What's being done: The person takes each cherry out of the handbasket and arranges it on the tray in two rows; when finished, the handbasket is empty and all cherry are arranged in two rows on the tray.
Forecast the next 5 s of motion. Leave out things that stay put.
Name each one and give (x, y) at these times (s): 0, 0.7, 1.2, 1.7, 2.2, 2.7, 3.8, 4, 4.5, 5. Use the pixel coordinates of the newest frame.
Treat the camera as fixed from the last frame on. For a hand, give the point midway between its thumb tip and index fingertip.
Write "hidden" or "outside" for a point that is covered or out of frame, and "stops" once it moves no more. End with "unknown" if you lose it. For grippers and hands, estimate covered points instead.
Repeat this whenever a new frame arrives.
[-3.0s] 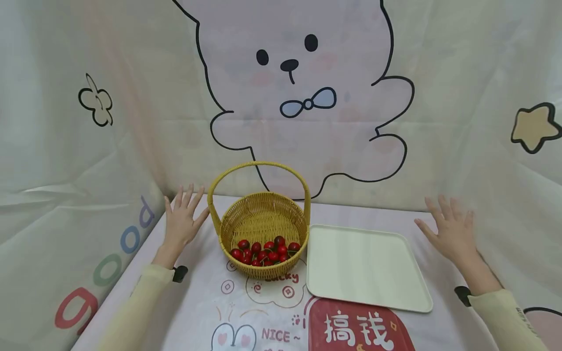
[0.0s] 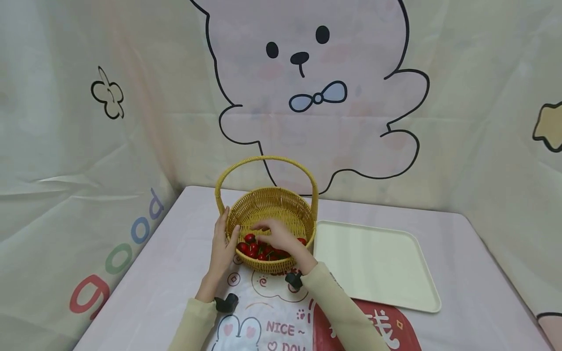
red cherry: (249, 238) (249, 238) (250, 237) (249, 234) (252, 230) (264, 227) (299, 230) (307, 229) (325, 226) (329, 233)
right hand: (256, 234) (253, 237) (251, 237) (251, 234) (255, 230) (267, 228) (304, 232) (313, 232) (330, 230) (335, 235)

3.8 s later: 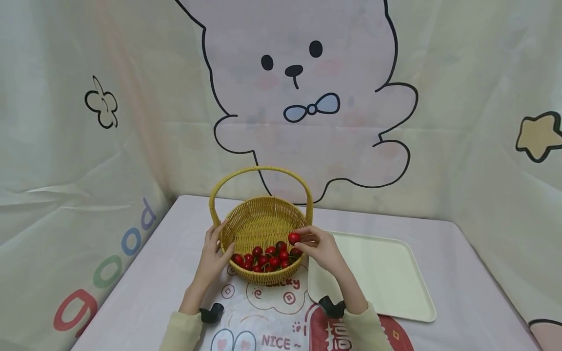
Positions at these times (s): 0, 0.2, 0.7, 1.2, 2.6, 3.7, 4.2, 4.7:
red cherry: (294, 238) (302, 237) (320, 234) (324, 241) (321, 245) stops
right hand: (300, 241) (308, 240) (325, 238) (329, 243) stops

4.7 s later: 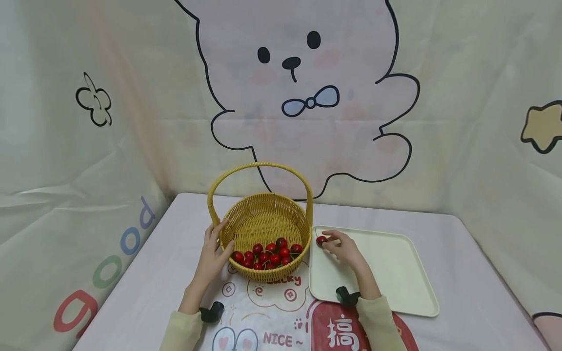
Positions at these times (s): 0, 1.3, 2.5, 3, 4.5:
red cherry: (237, 256) (237, 256) (237, 256) (237, 256) (248, 240)
right hand: (328, 240) (277, 233) (240, 252) (237, 256) (248, 241)

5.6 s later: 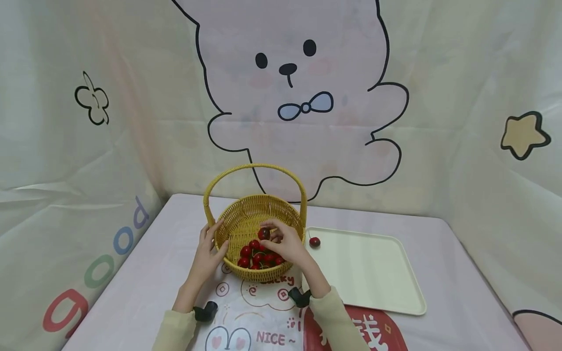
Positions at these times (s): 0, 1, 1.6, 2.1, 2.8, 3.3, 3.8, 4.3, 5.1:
red cherry: (264, 234) (290, 232) (311, 233) (324, 234) (331, 238) (328, 243) stops
right hand: (264, 235) (293, 233) (316, 235) (329, 236) (336, 239) (333, 244) (331, 245) (331, 243) (328, 224)

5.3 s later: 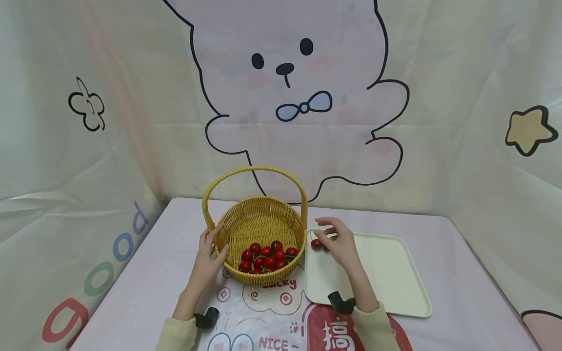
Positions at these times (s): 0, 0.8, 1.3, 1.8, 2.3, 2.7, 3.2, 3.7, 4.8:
red cherry: (247, 255) (247, 255) (247, 255) (247, 255) (247, 255) (246, 255) (247, 251) (255, 248) (286, 238)
right hand: (320, 227) (287, 241) (262, 246) (253, 250) (246, 257) (247, 256) (247, 253) (255, 251) (288, 241)

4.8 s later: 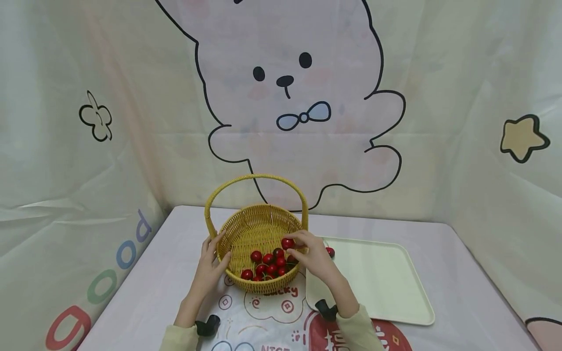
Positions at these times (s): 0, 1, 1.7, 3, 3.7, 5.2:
red cherry: (287, 244) (330, 238) (343, 245) (340, 252) stops
right hand: (289, 246) (334, 239) (347, 246) (345, 253) (345, 243) (262, 260)

